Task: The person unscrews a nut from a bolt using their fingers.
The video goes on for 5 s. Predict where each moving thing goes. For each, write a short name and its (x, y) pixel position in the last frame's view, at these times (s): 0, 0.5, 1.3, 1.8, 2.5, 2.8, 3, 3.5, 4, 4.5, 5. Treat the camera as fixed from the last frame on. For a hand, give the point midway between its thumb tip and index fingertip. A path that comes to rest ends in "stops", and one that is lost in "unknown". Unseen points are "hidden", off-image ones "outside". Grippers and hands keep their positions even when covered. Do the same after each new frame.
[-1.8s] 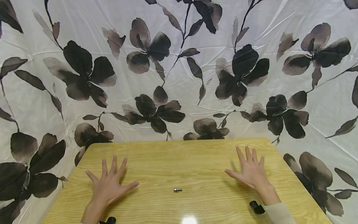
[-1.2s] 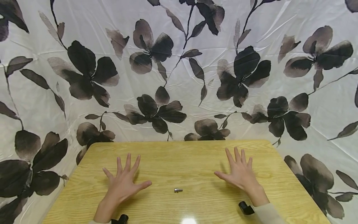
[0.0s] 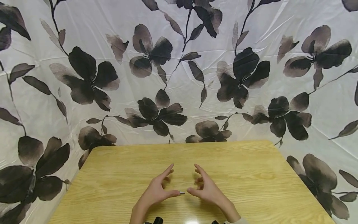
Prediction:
silver metal bolt: (182, 193) (182, 193) (181, 193) (181, 194) (185, 175) (186, 169) (186, 170) (185, 171) stops
small silver hex nut: (179, 193) (179, 193) (180, 193) (181, 195) (185, 175) (186, 169) (185, 170) stops
left hand: (172, 176) (174, 181) (174, 193) (174, 194) (177, 174) (178, 168) (178, 170) stops
right hand: (186, 174) (182, 181) (179, 192) (178, 193) (181, 174) (183, 168) (182, 169) (182, 169) stops

